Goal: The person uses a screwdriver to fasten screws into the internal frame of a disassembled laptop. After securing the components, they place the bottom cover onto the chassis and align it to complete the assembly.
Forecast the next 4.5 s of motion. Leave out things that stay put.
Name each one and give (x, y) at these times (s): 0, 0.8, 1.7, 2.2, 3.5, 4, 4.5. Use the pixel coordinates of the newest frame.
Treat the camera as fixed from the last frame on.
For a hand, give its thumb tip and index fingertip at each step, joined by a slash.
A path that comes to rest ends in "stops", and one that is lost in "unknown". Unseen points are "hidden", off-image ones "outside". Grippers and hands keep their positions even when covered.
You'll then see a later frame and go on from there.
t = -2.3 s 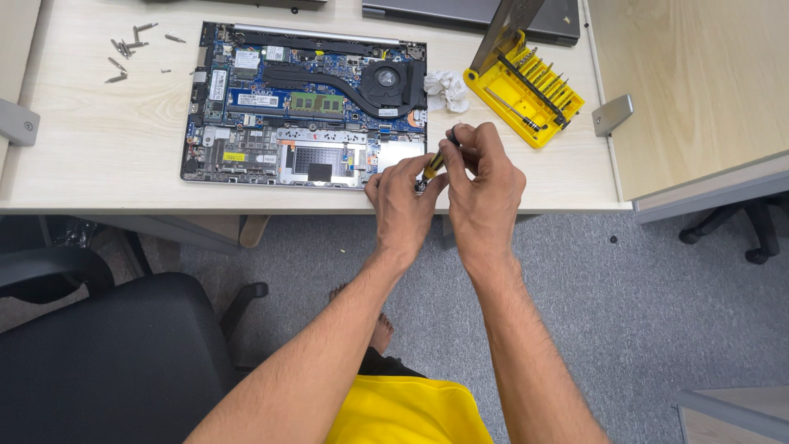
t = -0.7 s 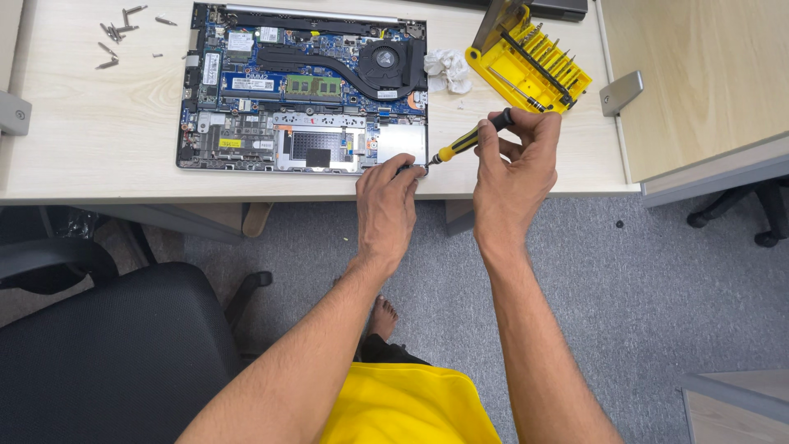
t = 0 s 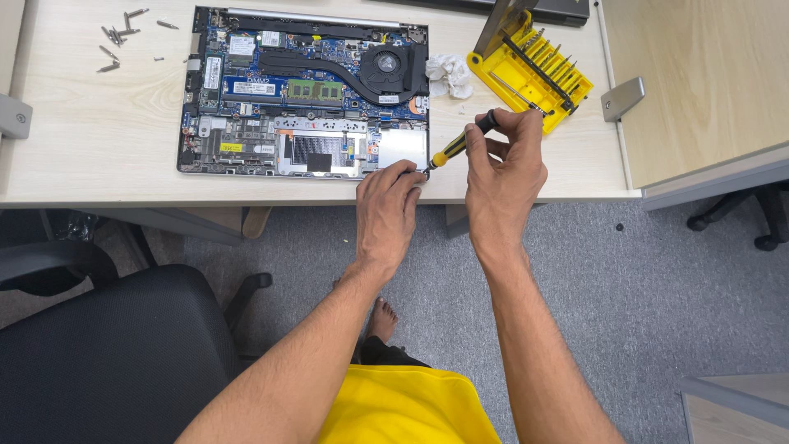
yellow and black screwdriver: (459, 144) (433, 140) (435, 144) (430, 144) (427, 136) (431, 151) (440, 143)
left hand: (418, 193)/(421, 179) (432, 160)/(430, 143) (435, 162)/(433, 135) (425, 162)/(429, 138) (422, 158)/(424, 143) (430, 168)/(430, 146) (427, 167)/(434, 137)
right hand: (472, 127)/(492, 122) (437, 131)/(447, 127) (433, 125)/(446, 131) (435, 127)/(443, 124) (421, 126)/(437, 118) (426, 130)/(442, 138) (439, 129)/(458, 131)

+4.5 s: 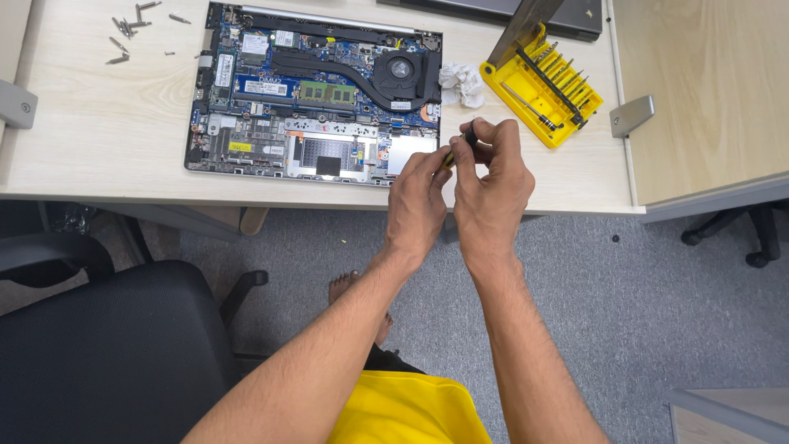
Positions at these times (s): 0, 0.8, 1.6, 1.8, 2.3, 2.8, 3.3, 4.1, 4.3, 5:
yellow and black screwdriver: (455, 153) (527, 159) (506, 166) (506, 165) (477, 132) (479, 138) (484, 72) outside outside outside
left hand: (440, 175)/(448, 146) (460, 187)/(453, 148) (400, 138)/(402, 128) (401, 141)/(405, 130) (423, 188)/(431, 163) (429, 207)/(434, 188) (412, 180)/(410, 169) (179, 75)/(177, 71) (157, 61)/(149, 54) (147, 61)/(140, 59)
right hand: (456, 139)/(475, 143) (559, 150)/(591, 157) (538, 181)/(551, 196) (539, 182)/(549, 195) (488, 155)/(504, 144) (482, 167)/(497, 152) (498, 56)/(498, 65) outside outside outside

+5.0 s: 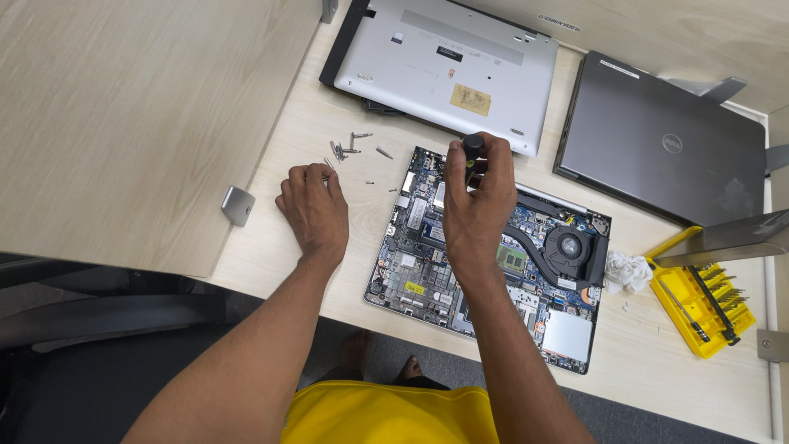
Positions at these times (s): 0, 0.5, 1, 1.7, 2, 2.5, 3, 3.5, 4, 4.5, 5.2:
yellow and black screwdriver: (472, 160) (493, 174) (515, 196) (594, 256) (628, 292) (652, 326) (670, 340) (659, 340) (656, 340) (621, 344) (588, 334)
tiny screw: hidden hidden hidden (505, 230) (535, 262) (559, 291) (568, 297) (562, 300) (560, 303) (561, 346) (546, 348)
left hand: (334, 179)/(328, 175) (329, 174)/(320, 169) (403, 196)/(398, 196) (495, 238)/(501, 227) (529, 271)/(533, 254) (554, 299)/(557, 284) (562, 308)/(564, 292) (552, 310)/(557, 300) (552, 321)/(551, 301) (518, 324)/(520, 306) (511, 325)/(514, 303)
right hand: (456, 144)/(464, 147) (475, 159)/(479, 165) (554, 177)/(538, 176) (649, 264)/(628, 254) (678, 301)/(658, 286) (711, 337)/(687, 321) (728, 354)/(706, 335) (711, 349)/(693, 330) (712, 349)/(694, 332) (660, 341)/(648, 327) (608, 325)/(607, 312)

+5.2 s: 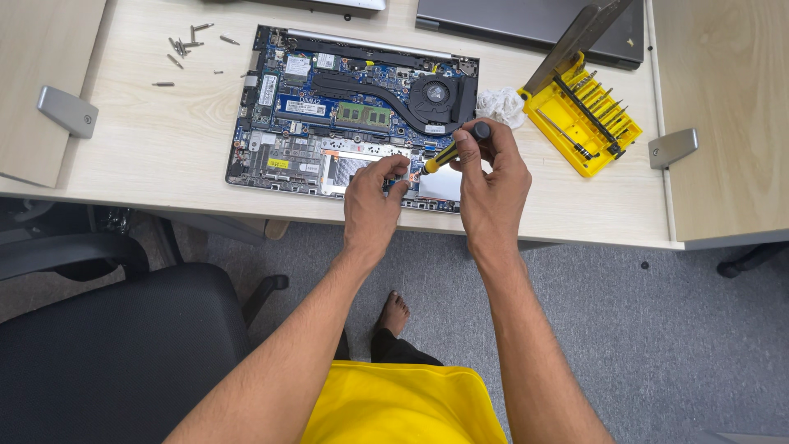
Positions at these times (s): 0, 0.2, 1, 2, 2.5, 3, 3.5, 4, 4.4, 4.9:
left hand: (406, 186)/(405, 166) (406, 186)/(406, 165) (406, 186)/(407, 166) (438, 168)/(442, 154) (442, 162)/(438, 145) (437, 161)/(434, 149) (436, 166)/(435, 147) (434, 170)/(436, 152) (438, 175)/(435, 148) (443, 174)/(436, 139)
right hand: (459, 134)/(463, 128) (459, 132)/(462, 126) (458, 131)/(462, 126) (444, 138)/(474, 97) (441, 137)/(463, 135) (432, 134)/(454, 131) (434, 135)/(455, 136) (434, 137)/(460, 138) (436, 137)/(452, 139) (436, 137)/(449, 129)

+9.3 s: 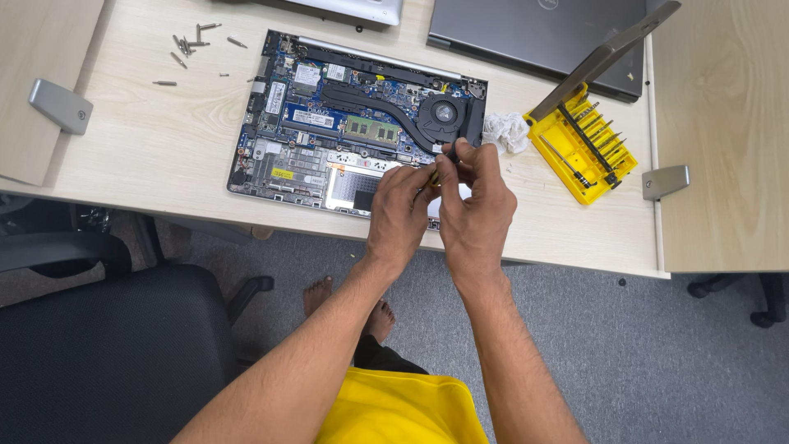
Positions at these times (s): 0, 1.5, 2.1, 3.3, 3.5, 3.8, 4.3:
yellow and black screwdriver: (439, 174) (457, 166) (439, 163) (447, 170) stops
left hand: (433, 187)/(435, 164) (399, 174)/(407, 165) (434, 180)/(436, 157) (439, 184)/(441, 171) (431, 185)/(440, 159) (441, 192)/(444, 164) (445, 195)/(449, 162)
right hand: (442, 160)/(456, 159) (467, 147)/(483, 152) (442, 157)/(455, 149) (444, 155)/(468, 153) (447, 155)/(463, 150) (447, 152)/(469, 164) (446, 152)/(468, 163)

